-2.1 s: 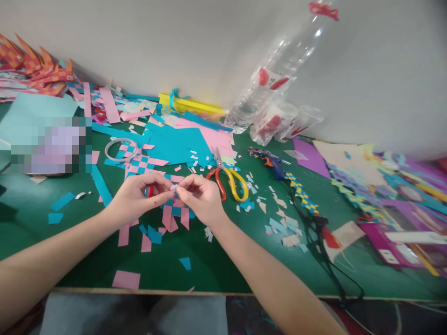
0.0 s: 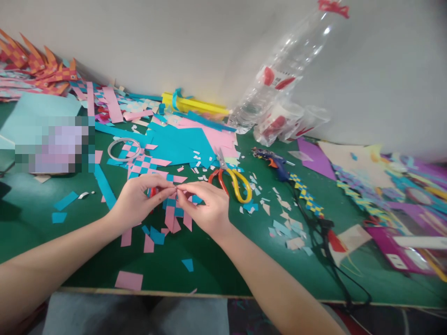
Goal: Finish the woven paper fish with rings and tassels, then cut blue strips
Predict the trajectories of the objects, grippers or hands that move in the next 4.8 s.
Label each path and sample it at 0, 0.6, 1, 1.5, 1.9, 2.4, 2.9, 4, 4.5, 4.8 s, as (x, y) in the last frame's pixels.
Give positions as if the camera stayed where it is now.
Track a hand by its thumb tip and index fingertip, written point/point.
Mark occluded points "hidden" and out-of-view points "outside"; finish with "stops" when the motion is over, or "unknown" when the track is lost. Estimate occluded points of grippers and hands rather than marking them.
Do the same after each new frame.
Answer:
left hand: (175, 190)/(177, 193) (176, 191)/(177, 194) (176, 189)/(176, 193) (176, 190)/(176, 194) (176, 189)/(175, 194) (180, 194)/(176, 203) (177, 198)/(178, 198) (177, 194)/(174, 196) stops
right hand: (181, 191)/(173, 191) (183, 190)/(176, 193) (183, 191)/(176, 193) (184, 190)/(178, 194) (183, 192)/(181, 193) (187, 189)/(188, 194) (187, 188)/(187, 191) (187, 189)/(186, 192) (181, 192)/(179, 195) (186, 189)/(183, 192)

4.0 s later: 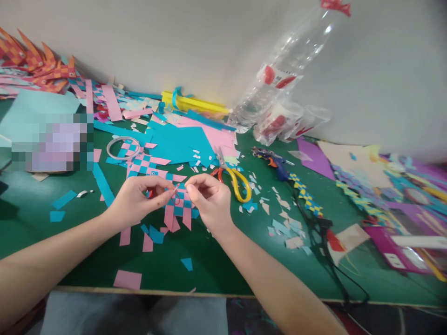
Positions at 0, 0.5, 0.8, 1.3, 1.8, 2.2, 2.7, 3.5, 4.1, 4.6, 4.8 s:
left hand: (176, 193)/(173, 195) (174, 192)/(174, 194) (173, 190)/(172, 193) (170, 186)/(169, 196) (167, 181)/(171, 174) (179, 196)/(170, 194) (176, 193)/(172, 193) (177, 194)/(177, 195) (177, 196)/(177, 204) (178, 200)/(176, 208) (179, 203)/(178, 211)

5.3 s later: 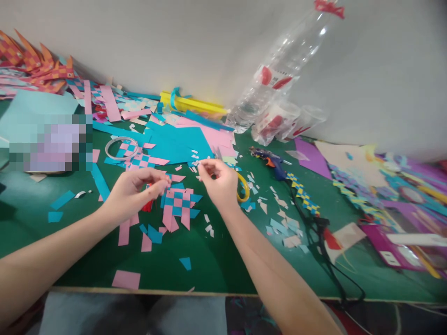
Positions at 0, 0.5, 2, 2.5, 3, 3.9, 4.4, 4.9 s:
pink and blue woven paper fish chain with red tassel: (156, 181) (156, 181) (150, 186) (148, 187) (146, 188) (143, 191) stops
tiny blue and white paper piece: (169, 181) (145, 153) (122, 139) (117, 133) (104, 129) (127, 139) (122, 135) hidden
left hand: (167, 184)/(167, 188) (141, 159)/(145, 159) (123, 139)/(124, 143) (117, 134)/(117, 135) (106, 128)/(103, 133) (127, 141)/(130, 140) (119, 136)/(128, 142) (107, 128)/(116, 128)
right hand: (201, 166)/(198, 165) (213, 161)/(213, 164) (149, 168)/(150, 161) (148, 161)/(147, 156) (133, 152)/(134, 146) (145, 151)/(145, 150) stops

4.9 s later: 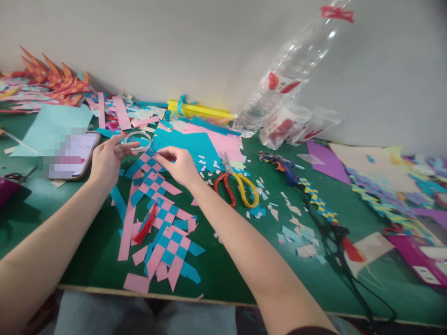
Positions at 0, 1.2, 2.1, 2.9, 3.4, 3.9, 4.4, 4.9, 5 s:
left hand: (121, 137)/(129, 136) (135, 152)/(148, 135) (139, 152)/(150, 140) (143, 162)/(161, 152) (147, 153)/(152, 154) (151, 152)/(153, 159) stops
right hand: (154, 157)/(154, 156) (154, 156)/(153, 156) (157, 154)/(156, 150) (158, 146)/(157, 154) (155, 146)/(156, 151) (151, 149)/(150, 154) (151, 149)/(152, 160) stops

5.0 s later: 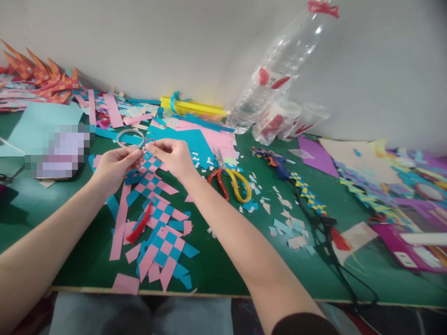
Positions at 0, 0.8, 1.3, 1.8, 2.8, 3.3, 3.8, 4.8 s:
pink and blue woven paper fish chain with red tassel: (150, 195) (150, 195) (150, 196) (151, 197) (154, 205) stops
tiny blue and white paper piece: (144, 146) (153, 142) (160, 147) (164, 143) (152, 143) stops
left hand: (144, 152)/(142, 159) (142, 150)/(143, 156) (147, 166)/(143, 158) (151, 167)/(148, 154) (152, 159)/(148, 162) stops
right hand: (144, 144)/(147, 149) (152, 136)/(156, 145) (158, 143)/(165, 153) (163, 139)/(168, 148) (149, 140)/(158, 147) (146, 143)/(157, 149) (149, 143)/(159, 148) (151, 143)/(158, 148)

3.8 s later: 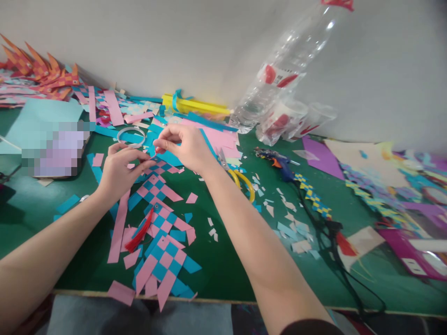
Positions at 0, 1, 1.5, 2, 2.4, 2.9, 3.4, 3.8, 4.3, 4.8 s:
tiny blue and white paper piece: (154, 143) (154, 144) (153, 144) (151, 146) (149, 147) (153, 156) (153, 155) (154, 150) (153, 152) (157, 146)
right hand: (150, 142)/(160, 147) (152, 143)/(159, 148) (149, 143)/(159, 149) (147, 146)/(157, 151) (147, 146)/(156, 150) (159, 159)/(153, 146) (158, 155)/(153, 146) (157, 152)/(159, 144) (157, 154)/(159, 145) (159, 150)/(158, 146)

